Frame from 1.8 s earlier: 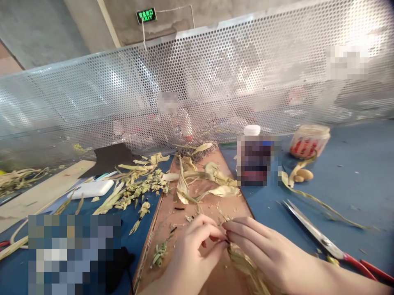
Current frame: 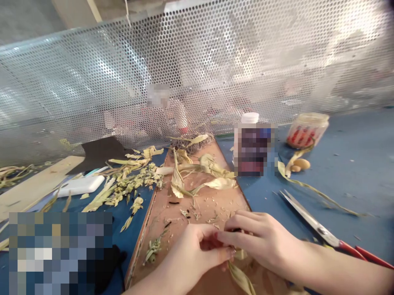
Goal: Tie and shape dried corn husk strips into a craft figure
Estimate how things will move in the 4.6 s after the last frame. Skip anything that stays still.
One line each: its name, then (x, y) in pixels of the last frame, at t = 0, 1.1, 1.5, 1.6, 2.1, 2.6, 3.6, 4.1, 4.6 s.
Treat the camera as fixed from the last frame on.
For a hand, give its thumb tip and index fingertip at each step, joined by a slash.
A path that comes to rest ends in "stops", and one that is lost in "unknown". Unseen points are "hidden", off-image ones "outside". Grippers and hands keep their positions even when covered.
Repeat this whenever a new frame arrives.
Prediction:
corn husk bundle with black tie: (239, 270) (238, 253) (236, 253) (236, 254) (237, 256) (239, 253) (240, 256) (240, 251) (237, 252)
left hand: (236, 251)/(237, 254) (224, 232)/(231, 231) (223, 229)/(224, 231) (223, 227)/(223, 235) (224, 223)/(225, 237) (218, 235)/(220, 229) (224, 233)/(222, 237) (223, 231)/(223, 235) (224, 229)/(224, 235)
right hand: (233, 243)/(217, 239) (233, 232)/(227, 239) (232, 231)/(226, 236) (232, 232)/(227, 238) (233, 232)/(226, 238) (233, 229)/(229, 234) (236, 233)/(227, 237) (240, 236)/(228, 239) (238, 237)/(226, 236)

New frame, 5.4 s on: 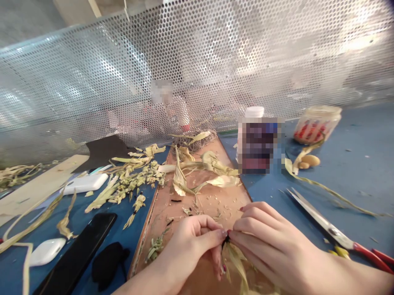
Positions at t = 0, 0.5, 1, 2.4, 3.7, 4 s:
corn husk bundle with black tie: (235, 258) (234, 262) (232, 261) (232, 255) (241, 248) (243, 250)
left hand: (226, 229)/(227, 242) (229, 229)/(231, 242) (225, 229)/(225, 231) (216, 228)/(216, 239) (233, 258)/(237, 255) (236, 266)/(237, 265)
right hand: (243, 242)/(230, 245) (243, 242)/(235, 249) (238, 229)/(231, 235) (241, 236)/(229, 242) (245, 220)/(240, 228) (245, 219)/(240, 228)

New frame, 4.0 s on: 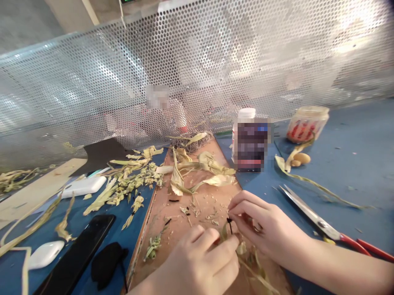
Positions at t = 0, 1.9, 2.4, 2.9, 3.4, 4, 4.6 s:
corn husk bundle with black tie: (237, 244) (242, 256) (236, 257) (237, 250) (234, 245) (236, 253) (236, 246)
right hand: (238, 215)/(234, 223) (243, 220)/(238, 228) (239, 229)/(235, 233) (237, 222)/(237, 228) (242, 235)/(229, 230) (244, 243)/(243, 255) (244, 234)/(249, 247)

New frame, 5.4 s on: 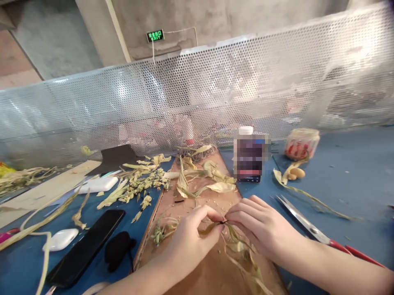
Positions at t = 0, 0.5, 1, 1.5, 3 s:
corn husk bundle with black tie: (230, 238) (232, 239) (232, 241) (232, 243) (234, 246)
left hand: (219, 227)/(223, 224) (226, 224)/(229, 225) (224, 224)/(226, 231) (225, 224)/(228, 234) (228, 236)/(227, 240)
right hand: (235, 221)/(229, 225) (236, 222)/(229, 227) (229, 218)/(236, 227) (231, 218)/(233, 229) (233, 226)/(234, 236)

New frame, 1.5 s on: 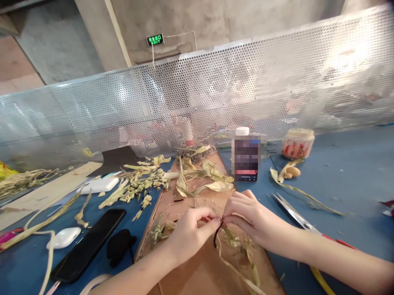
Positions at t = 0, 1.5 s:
left hand: (221, 221)/(225, 230) (224, 232)/(224, 236)

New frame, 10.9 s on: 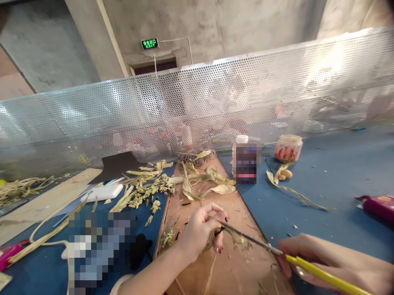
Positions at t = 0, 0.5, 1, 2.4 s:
corn husk bundle with black tie: (214, 236) (202, 228) (202, 237) (217, 214)
scissors with red and yellow handles: hidden hidden (271, 231) (243, 201)
left hand: (225, 212)/(226, 220) (207, 196)/(211, 203) (208, 227)/(211, 201) (210, 214)/(217, 209)

